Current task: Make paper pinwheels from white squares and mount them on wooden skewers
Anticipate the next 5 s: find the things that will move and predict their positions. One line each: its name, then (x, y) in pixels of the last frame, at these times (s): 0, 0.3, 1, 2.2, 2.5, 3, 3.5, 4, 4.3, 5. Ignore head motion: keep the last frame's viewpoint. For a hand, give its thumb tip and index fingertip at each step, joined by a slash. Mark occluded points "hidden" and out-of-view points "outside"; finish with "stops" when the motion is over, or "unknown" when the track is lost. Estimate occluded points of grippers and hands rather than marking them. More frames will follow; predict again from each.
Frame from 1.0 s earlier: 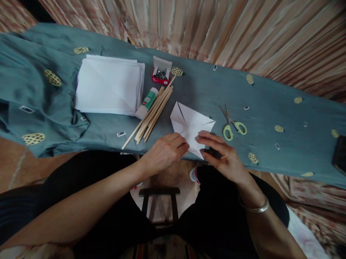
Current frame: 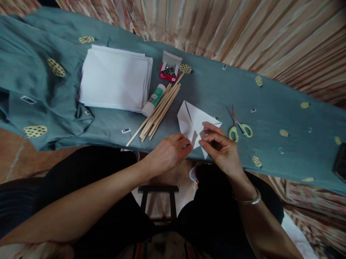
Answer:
left hand: (190, 152)/(189, 150) (191, 152)/(192, 149) (191, 150)/(190, 149) (190, 149)/(190, 148) (190, 149)/(190, 148) (189, 148)/(189, 149) (189, 149)/(188, 150) (189, 149)/(188, 150) (189, 149)/(188, 150) (184, 135)/(185, 136)
right hand: (201, 142)/(201, 144) (199, 139)/(200, 141) (196, 137)/(198, 140) (195, 136)/(198, 139) (195, 136)/(196, 138) (196, 138)/(192, 132) (196, 140)/(189, 131) (195, 140)/(189, 130) (201, 137)/(192, 128) (216, 133)/(219, 121)

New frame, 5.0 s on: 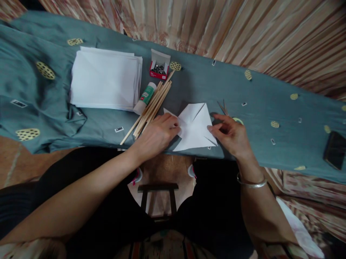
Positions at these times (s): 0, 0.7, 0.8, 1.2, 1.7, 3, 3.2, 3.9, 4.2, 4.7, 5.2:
left hand: (176, 131)/(178, 133) (191, 153)/(190, 146) (191, 151)/(190, 147) (189, 149)/(188, 147) (187, 150)/(188, 147) (188, 147)/(187, 147) (188, 147)/(187, 147) (186, 146)/(186, 147) stops
right hand: (208, 128)/(211, 116) (210, 148)/(199, 137) (209, 149)/(198, 138) (200, 146)/(199, 143) (195, 138)/(194, 139) (194, 136)/(193, 139) (194, 137)/(190, 135) (194, 138)/(184, 129) (193, 138)/(184, 129) (198, 137)/(187, 131) (209, 121)/(209, 104)

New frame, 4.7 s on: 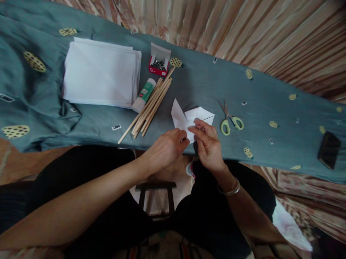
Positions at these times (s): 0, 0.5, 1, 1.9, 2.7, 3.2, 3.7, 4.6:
white paper pinwheel: (189, 124) (190, 127) (194, 130) (196, 132) (195, 135) (194, 135) stops
left hand: (186, 144)/(184, 146) (186, 145)/(183, 146) (180, 129)/(182, 129) (188, 151)/(185, 151) (184, 153)/(183, 151) (187, 155)/(191, 152) (187, 154)/(188, 151) (187, 155)/(188, 153)
right hand: (197, 136)/(187, 130) (209, 120)/(209, 103) (215, 138)/(218, 127) (215, 143)/(212, 128) (202, 156)/(197, 154) (197, 147)/(200, 147) (201, 142)/(201, 144) (196, 138)/(196, 138)

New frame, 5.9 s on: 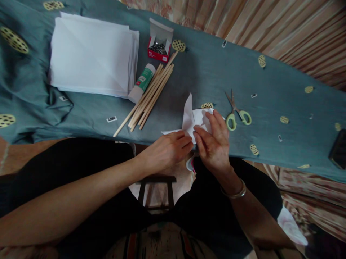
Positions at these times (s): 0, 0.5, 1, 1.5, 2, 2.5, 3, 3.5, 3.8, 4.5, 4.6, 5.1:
left hand: (188, 150)/(190, 149) (187, 149)/(188, 148) (186, 149)/(188, 147) (187, 149)/(188, 147) (186, 149)/(188, 148) (187, 148)/(188, 147) (187, 148)/(188, 147) (188, 149)/(190, 147) (190, 149)/(191, 147) (174, 131)/(180, 124) (172, 126)/(178, 120) (182, 127)/(179, 98)
right hand: (196, 135)/(191, 127) (198, 137)/(191, 128) (204, 137)/(192, 126) (207, 136)/(197, 125) (204, 139)/(193, 128) (209, 134)/(198, 125) (206, 132)/(195, 126) (201, 135)/(191, 127) (217, 127)/(208, 118) (237, 121)/(237, 125) (260, 117)/(251, 125) (208, 131)/(215, 122)

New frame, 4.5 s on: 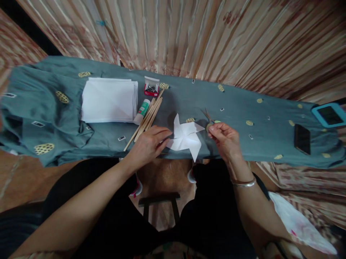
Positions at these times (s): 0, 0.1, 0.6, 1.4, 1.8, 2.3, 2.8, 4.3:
white paper pinwheel: (185, 136) (185, 136) (185, 136) (183, 133) (183, 128) (185, 127) (183, 128) (95, 89)
left hand: (169, 140)/(172, 135) (167, 137)/(171, 133) (175, 138)/(170, 118) (186, 135)/(184, 131) (183, 129)/(180, 126) (183, 128)/(181, 124) (181, 129)/(179, 127) (92, 87)/(87, 83)
right hand: (208, 127)/(210, 130) (219, 122)/(218, 129) (194, 138)/(198, 131) (196, 130)/(200, 122) (192, 130)/(195, 120) (188, 129)/(191, 121) (184, 129)/(187, 121) (152, 91)/(148, 86)

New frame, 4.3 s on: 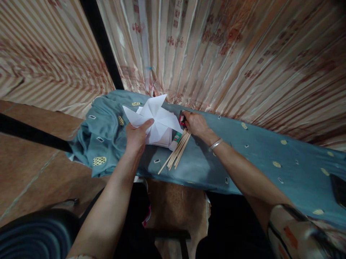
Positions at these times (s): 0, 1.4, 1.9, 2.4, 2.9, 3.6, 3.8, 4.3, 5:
white paper pinwheel: (154, 119) (159, 119) (195, 133) (210, 134) (210, 134) (210, 136) (210, 137) (223, 149) (227, 153)
small metal thumbtack: hidden hidden (213, 163) (224, 160) (219, 159) (220, 159) (231, 159) (231, 157) (228, 156)
left hand: (155, 118)/(148, 114) (162, 119)/(155, 117) (197, 134)/(190, 130) (212, 136)/(205, 132) (211, 135)/(206, 133) (211, 137)/(205, 133) (211, 138)/(206, 134) (221, 150)/(218, 149) (226, 154)/(222, 153)

